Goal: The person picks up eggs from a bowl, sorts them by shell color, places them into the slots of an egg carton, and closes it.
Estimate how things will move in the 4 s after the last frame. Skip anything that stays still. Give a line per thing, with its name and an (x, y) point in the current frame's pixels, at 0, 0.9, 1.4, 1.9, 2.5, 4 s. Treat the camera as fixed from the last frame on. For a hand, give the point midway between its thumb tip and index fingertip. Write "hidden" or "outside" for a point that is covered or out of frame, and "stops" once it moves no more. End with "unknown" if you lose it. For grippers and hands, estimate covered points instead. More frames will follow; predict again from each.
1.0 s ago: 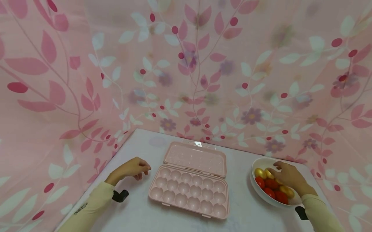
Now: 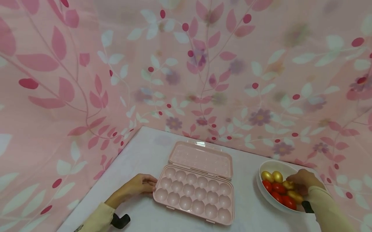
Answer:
gold egg: (288, 185) (285, 185) (286, 184) (288, 180) (284, 171) (202, 154)
right hand: (291, 183) (282, 184) (284, 183) (287, 180) (283, 171) (200, 155)

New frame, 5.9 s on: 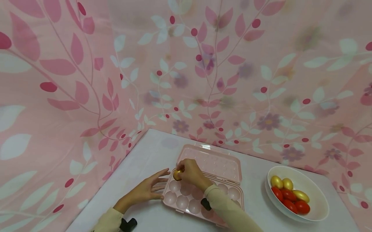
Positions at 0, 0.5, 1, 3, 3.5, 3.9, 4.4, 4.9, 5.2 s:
gold egg: (288, 184) (288, 184) (288, 184) (288, 184) (288, 187) (284, 179) (279, 169) (255, 159) (239, 158)
right hand: (176, 174) (194, 170) (246, 155) (285, 185) (286, 185) unknown

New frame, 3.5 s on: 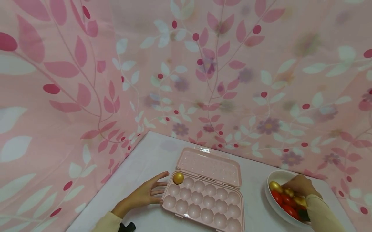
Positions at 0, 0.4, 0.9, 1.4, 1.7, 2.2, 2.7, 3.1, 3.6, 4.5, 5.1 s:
gold egg: (288, 191) (285, 183) (280, 173) (256, 163) (240, 162) (216, 165) (200, 170) (193, 175) (191, 178) (189, 182) (189, 183)

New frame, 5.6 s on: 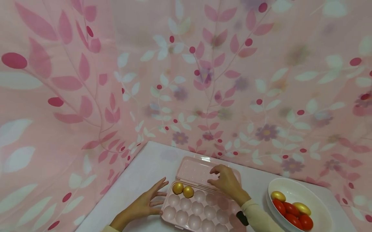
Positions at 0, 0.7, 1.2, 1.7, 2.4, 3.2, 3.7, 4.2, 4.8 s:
gold egg: (278, 197) (278, 197) (278, 197) (277, 195) (278, 193) (276, 185) (267, 178) (253, 175) (236, 176)
right hand: (208, 179) (270, 184) (274, 193) (275, 196) (276, 195) (273, 184) (264, 178) (251, 175) (235, 176)

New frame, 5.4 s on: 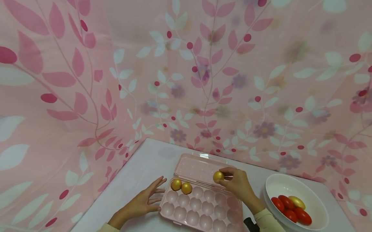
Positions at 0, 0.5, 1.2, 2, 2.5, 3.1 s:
gold egg: (219, 177) (206, 183) (200, 188) (198, 191) stops
right hand: (217, 178) (205, 184) (198, 190) (196, 193) (204, 190) (243, 177)

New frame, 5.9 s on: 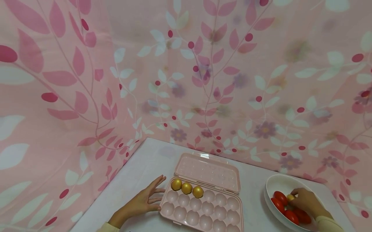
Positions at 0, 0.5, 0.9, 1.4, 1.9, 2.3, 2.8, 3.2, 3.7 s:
gold egg: (292, 198) (289, 194) (286, 189) (282, 184) (258, 174) (242, 174) (226, 179) (217, 185) (212, 190)

